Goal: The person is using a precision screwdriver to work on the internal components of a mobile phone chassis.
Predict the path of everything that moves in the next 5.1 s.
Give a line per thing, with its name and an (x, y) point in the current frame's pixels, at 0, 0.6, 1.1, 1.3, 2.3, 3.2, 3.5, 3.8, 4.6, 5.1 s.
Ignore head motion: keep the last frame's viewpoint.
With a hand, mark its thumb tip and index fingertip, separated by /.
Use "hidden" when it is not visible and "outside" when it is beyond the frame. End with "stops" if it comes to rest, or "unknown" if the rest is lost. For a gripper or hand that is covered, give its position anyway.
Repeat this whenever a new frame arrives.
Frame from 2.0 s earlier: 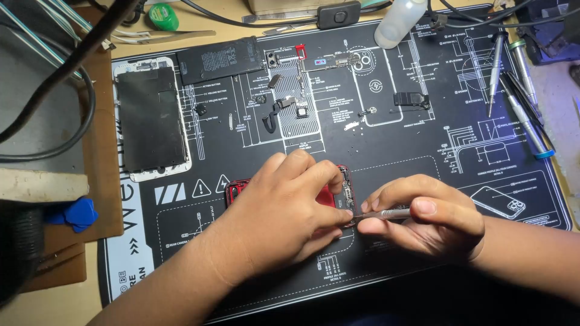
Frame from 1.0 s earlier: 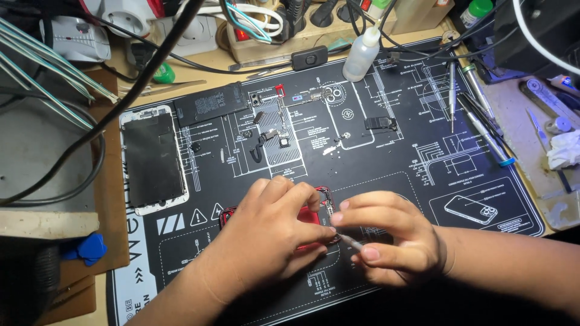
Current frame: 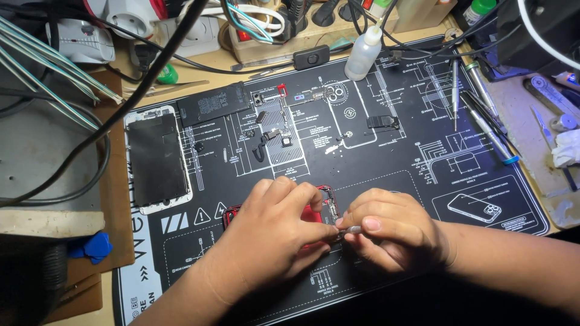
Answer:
silver precision screwdriver with red cap: (355, 230) (446, 85) (424, 80) (426, 77) (436, 78) (366, 182) (363, 182) (362, 183) (360, 184) (354, 183)
left hand: (333, 245)/(333, 233) (328, 239)/(317, 211) (315, 213)/(310, 199) (315, 210)/(310, 196) (300, 193)/(295, 189) (325, 251)/(325, 222) stops
right hand: (353, 234)/(366, 223) (430, 85)/(435, 78) (409, 81)/(413, 79) (409, 80)/(417, 76) (422, 83)/(447, 42) (364, 193)/(384, 161) (359, 194)/(379, 160) (359, 195)/(379, 161) (356, 195)/(375, 162) (348, 202)/(366, 159)

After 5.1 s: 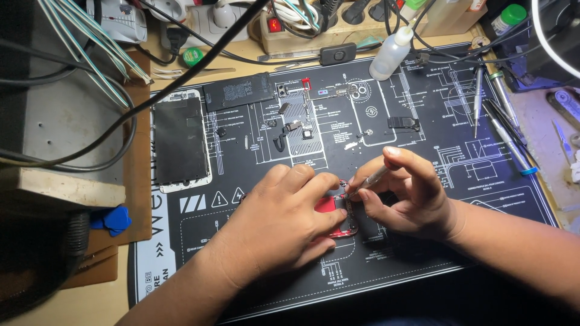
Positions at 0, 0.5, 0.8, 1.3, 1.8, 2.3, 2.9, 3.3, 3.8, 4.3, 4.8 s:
silver precision screwdriver with red cap: (372, 178) (367, 189) (364, 198) (369, 194) (370, 195) (468, 88) (437, 95) (421, 138) (382, 187) (383, 179) (383, 179)
left hand: (334, 243)/(336, 214) (334, 244)/(335, 215) (334, 246)/(336, 214) (336, 245)/(338, 217) (336, 245)/(337, 218) (335, 243)/(335, 218) (335, 242)/(335, 217) (332, 242)/(336, 213) (351, 206)/(347, 203) (346, 200)/(346, 203) (349, 196)/(348, 202)
right hand: (364, 197)/(389, 154) (370, 199)/(381, 173) (367, 210)/(375, 192) (379, 210)/(382, 184) (364, 202)/(379, 186) (459, 98)/(450, 99) (415, 107)/(417, 115) (399, 159)/(413, 162) (362, 212)/(356, 212) (354, 202)/(349, 198) (352, 202)/(351, 201)

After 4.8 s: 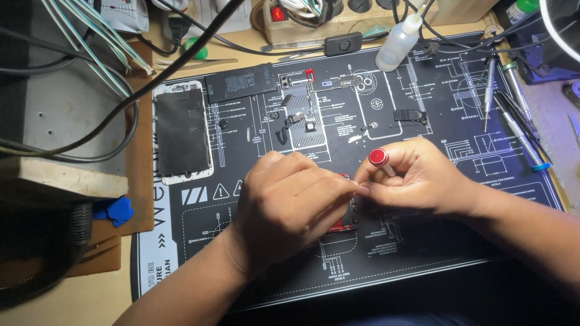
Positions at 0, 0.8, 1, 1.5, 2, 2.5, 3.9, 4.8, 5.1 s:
red phone chassis: (301, 207) (300, 206) (299, 209) (302, 223) (305, 223) (308, 220) (316, 212) stops
silver precision screwdriver with red cap: (389, 169) (371, 194) (368, 189) (368, 189) (386, 176) (385, 175) (387, 170) (407, 164) (408, 169)
left hand: (354, 184)/(352, 190) (298, 182)/(293, 182) (289, 183)/(283, 183) (279, 174)/(281, 175) (309, 179)/(316, 176) (322, 178)/(333, 179) (357, 190)/(364, 174) (361, 191)/(361, 180) (352, 186)/(355, 181)
right hand: (357, 192)/(355, 191) (356, 228)/(348, 169) (354, 217)/(346, 162) (352, 195)/(348, 174) (359, 178)/(355, 168) (350, 187)/(342, 175) (358, 190)/(361, 196) (366, 187)/(360, 183) (364, 186)/(358, 182)

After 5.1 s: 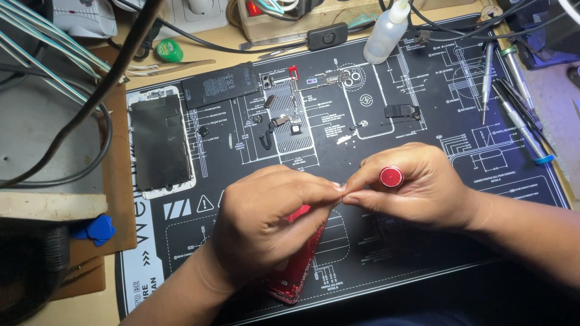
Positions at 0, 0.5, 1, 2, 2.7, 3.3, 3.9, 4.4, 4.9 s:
red phone chassis: (293, 237) (293, 237) (293, 237) (282, 236) (282, 236) (290, 231) (284, 221) (281, 214) (281, 214)
silver precision screwdriver with red cap: (397, 178) (398, 187) (380, 218) (341, 186) (341, 188) (470, 125) (403, 118) (374, 168) (363, 175)
left hand: (335, 203)/(338, 198) (333, 197)/(330, 199) (335, 196)/(333, 203) (309, 193)/(307, 184) (296, 194)/(305, 177) (336, 215)/(282, 165) (323, 231)/(309, 138) (311, 237)/(318, 147) (312, 239)/(319, 146)
right hand: (350, 199)/(344, 194) (350, 199)/(346, 186) (361, 193)/(342, 184) (324, 192)/(327, 186) (330, 192)/(324, 182) (464, 126)/(428, 114) (380, 136)/(378, 104) (361, 190)/(394, 139) (351, 197)/(379, 150)

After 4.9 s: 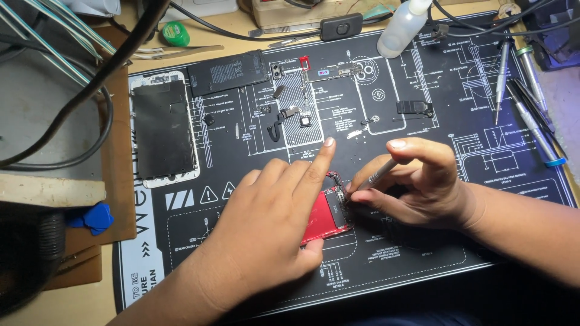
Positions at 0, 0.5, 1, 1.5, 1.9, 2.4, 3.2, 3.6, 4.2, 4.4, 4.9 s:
left hand: (317, 239)/(330, 144) (317, 240)/(330, 143) (316, 241)/(330, 144) (317, 240)/(330, 143) (317, 240)/(331, 144) (330, 235)/(318, 197) (337, 207)/(325, 219) (339, 216)/(332, 220) (338, 216)/(334, 218) (332, 218)/(333, 218) (334, 216)/(330, 199)
right hand: (360, 197)/(395, 150) (358, 198)/(392, 148) (358, 200)/(391, 148) (362, 200)/(394, 149) (360, 201)/(393, 150) (362, 200)/(393, 150) (361, 197)/(388, 140) (359, 199)/(384, 140) (359, 197)/(386, 139) (359, 198)/(384, 141) (362, 195)/(390, 135)

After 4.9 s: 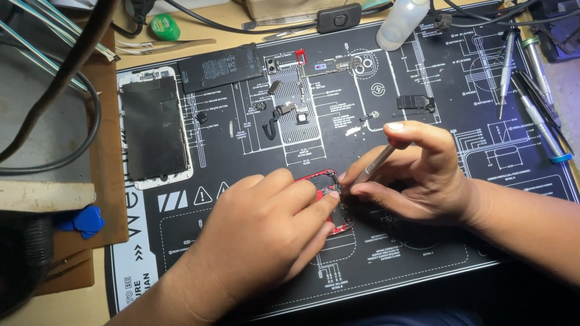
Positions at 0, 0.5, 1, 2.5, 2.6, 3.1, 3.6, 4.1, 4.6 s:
silver precision screwdriver with red cap: (373, 166) (371, 175) (372, 171) (368, 167) (368, 166) (370, 178) (491, 100) (487, 46) (486, 32)
left hand: (332, 217)/(328, 199) (322, 241)/(327, 155) (316, 235)/(320, 144) (314, 241)/(336, 202) (312, 243)/(339, 203) (310, 246)/(333, 203) (313, 241)/(335, 202) (314, 240)/(336, 203) (307, 242)/(334, 203)
right hand: (361, 194)/(391, 132) (360, 202)/(388, 146) (359, 197)/(390, 142) (357, 193)/(384, 132) (357, 194)/(383, 135) (358, 196)/(391, 157) (456, 108)/(545, 91) (467, 55)/outside (470, 40)/outside

